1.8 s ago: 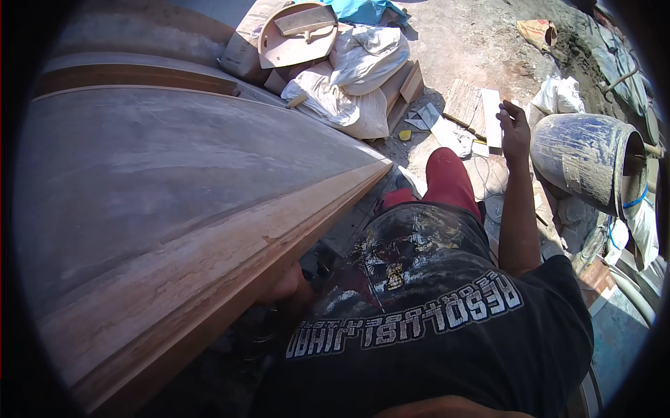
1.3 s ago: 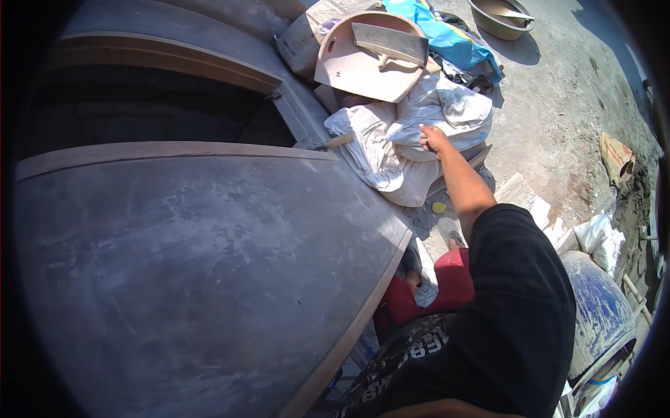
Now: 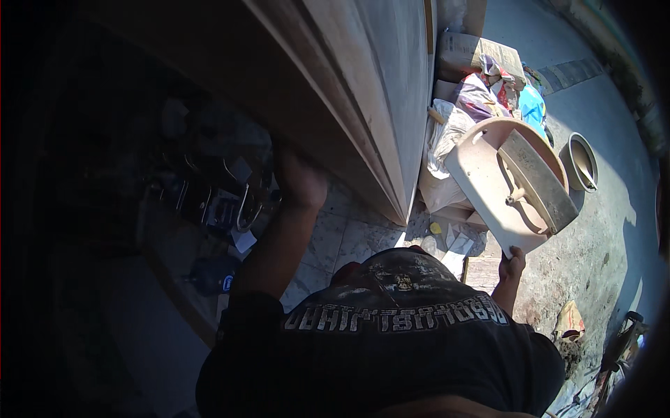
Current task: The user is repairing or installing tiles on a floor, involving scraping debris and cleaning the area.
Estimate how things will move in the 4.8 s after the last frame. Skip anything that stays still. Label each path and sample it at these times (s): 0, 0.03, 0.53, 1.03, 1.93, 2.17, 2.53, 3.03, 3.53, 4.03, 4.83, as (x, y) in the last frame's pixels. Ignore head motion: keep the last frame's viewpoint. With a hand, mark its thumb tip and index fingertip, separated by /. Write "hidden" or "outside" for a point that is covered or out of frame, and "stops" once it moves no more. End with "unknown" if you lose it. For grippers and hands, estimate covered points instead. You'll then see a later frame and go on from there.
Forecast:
pink plastic dustpan: (507, 183) (505, 190) (421, 301) (328, 289) (220, 181) (231, 150) (230, 114) (239, 77) (213, 63) (180, 83) (176, 66)
gray floor squeegee head: (536, 183) (536, 191) (470, 293) (366, 277) (218, 153) (231, 123) (246, 97) (236, 62) (201, 60) (178, 84) (181, 63)
right hand: (511, 247)/(516, 237) (510, 255)/(516, 244) (446, 365)/(457, 352) (417, 352)/(418, 347) (291, 139)/(290, 116) (274, 125)/(255, 107) (282, 91)/(272, 83) (278, 66)/(278, 63) (246, 93)/(242, 92) (304, 61)/(308, 61) (289, 19)/(292, 20)

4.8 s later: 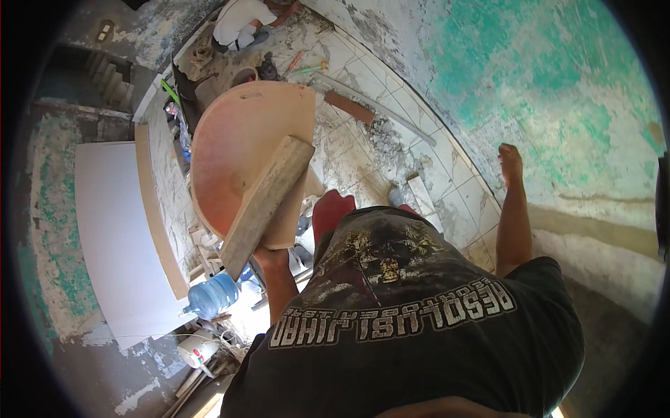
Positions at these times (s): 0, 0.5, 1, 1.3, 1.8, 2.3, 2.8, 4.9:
pink plastic dustpan: (251, 157) (269, 96) (263, 44) (268, 43) (273, 53) (282, 54) (278, 62) (283, 65)
gray floor squeegee head: (267, 204) (271, 132) (255, 65) (260, 62) (268, 68) (278, 71) (272, 82) hidden
brown tile strip: (350, 107) (350, 107) (350, 107) (350, 107) (352, 100) (356, 102) (393, 83) (395, 89)
long metal straightedge: (377, 106) (377, 106) (377, 106) (377, 106) (377, 106) (377, 106) (377, 106) (381, 76)
left hand: (246, 228)/(257, 211) (244, 143)/(260, 135) (245, 81)/(253, 79) (257, 84)/(263, 80) (268, 96)/(271, 91) (278, 94)/(282, 91) (278, 96)/(280, 91) (280, 91)/(284, 86)
right hand: (500, 153)/(499, 153) (437, 176)/(441, 177) (358, 186)/(360, 189) (353, 178)/(356, 179) (364, 125)/(369, 111) (371, 120)/(373, 106) (403, 104)/(408, 92) (404, 101)/(408, 95)

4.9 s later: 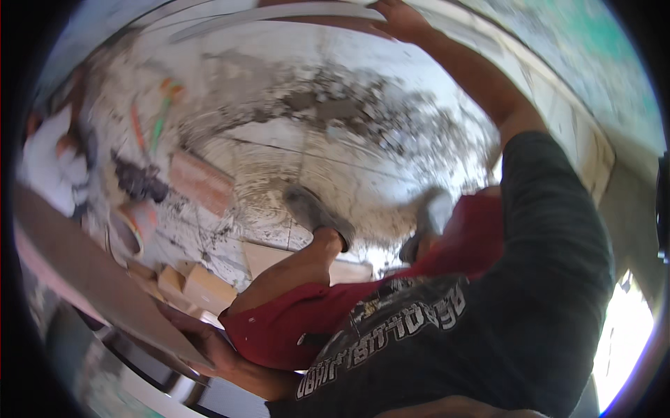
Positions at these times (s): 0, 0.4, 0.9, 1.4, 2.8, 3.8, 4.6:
pink plastic dustpan: (99, 287) (47, 171) hidden (42, 206) (173, 87) outside (492, 70)
gray floor squeegee head: hidden hidden hidden hidden (143, 135) (184, 135) (525, 269)
long metal straightedge: (288, 11) (386, 7) (386, 7) (386, 7) (386, 7) (386, 7) hidden
white marble tile strip: (525, 188) (525, 188) (526, 185) (531, 159) hidden (481, 73) hidden
left hand: (163, 334)/(150, 305) (107, 246)/(108, 218) (37, 194)/(47, 124) (95, 296)/(81, 240) (134, 231)/(144, 196) (127, 129)/(146, 110) (435, 106)/(380, 60)
right hand: (380, 25)/(377, 7) (527, 171)/(538, 169) (505, 184)/(517, 156) (511, 167)/(521, 127) outside (126, 171)/(129, 89) (523, 277)/(521, 271)

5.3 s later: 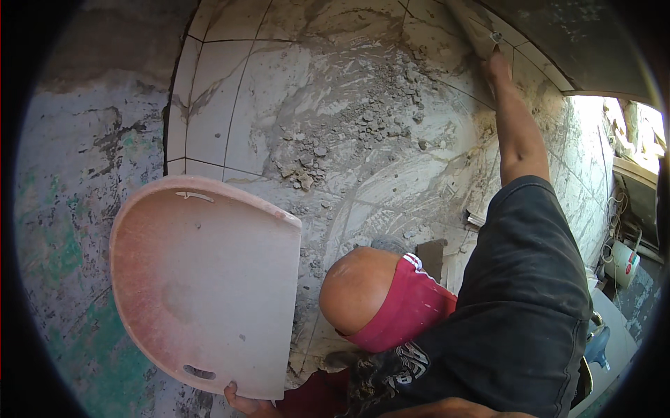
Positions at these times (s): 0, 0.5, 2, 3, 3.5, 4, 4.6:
pink plastic dustpan: (209, 287) (215, 291) (223, 325) (242, 337) (242, 369) (241, 393) (260, 407)
gray floor squeegee head: (473, 26) (387, 96) (313, 198) (310, 255) (295, 267) (282, 277) (305, 227)
left hand: (232, 385)/(227, 362) (241, 385)/(243, 371) (267, 405)/(258, 389) (276, 404)/(269, 388) outside/(278, 414) outside outside
right hand: (480, 61)/(490, 52) (425, 131)/(415, 108) (344, 176)/(325, 174) (354, 223)/(341, 212) (272, 121)/(269, 109) (319, 227)/(305, 226) (346, 219)/(326, 210)

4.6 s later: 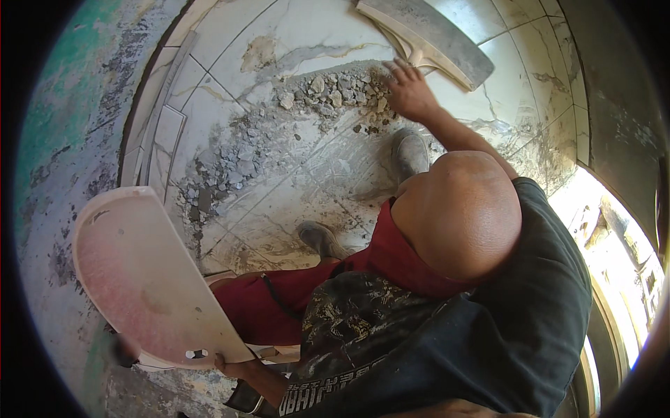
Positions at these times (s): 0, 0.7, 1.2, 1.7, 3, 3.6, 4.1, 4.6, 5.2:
pink plastic dustpan: (152, 280) (146, 283) (145, 283) stops
right hand: (395, 94)/(381, 74) (380, 115)/(367, 100) (373, 128)/(360, 110) (392, 121)/(385, 104) (352, 91)/(346, 65) (368, 142)/(360, 134) (372, 115)/(370, 112) (371, 114)/(370, 110) (386, 109)/(383, 103)

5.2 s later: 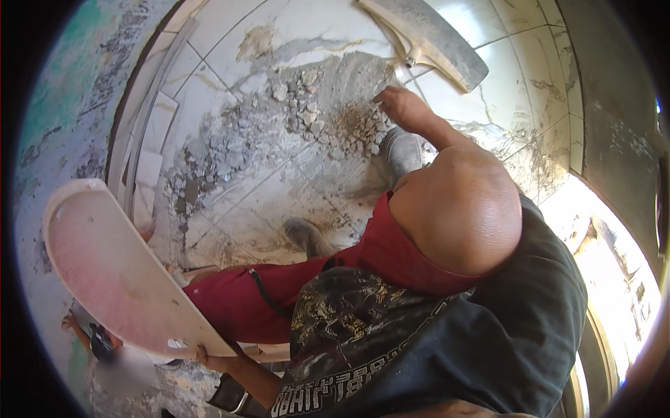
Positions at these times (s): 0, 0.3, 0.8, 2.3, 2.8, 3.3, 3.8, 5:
pink plastic dustpan: (122, 274) (126, 271) (125, 199) outside outside outside outside outside
gray floor squeegee head: (427, 42) (427, 42) (440, 22) (575, 169) (550, 171) (507, 147) (536, 107) (350, 134)
small dark nail: (377, 99) (486, 30) (502, 27) (502, 27) (502, 27) (502, 27) hidden hidden
left hand: (198, 344)/(195, 327) (195, 342)/(194, 324) (172, 323)/(168, 297) (199, 83)/(204, 65) (200, 63)/(206, 52) (225, 51)/(230, 41) (254, 37)/(252, 29) (360, 99)/(340, 63)
right hand: (382, 106)/(379, 100) (483, 35)/(485, 36) (435, 81)/(436, 39) (543, 173)/(548, 180) (517, 179)/(526, 183) (465, 179)/(472, 169) (481, 119)/(484, 106) (438, 110)/(427, 92)

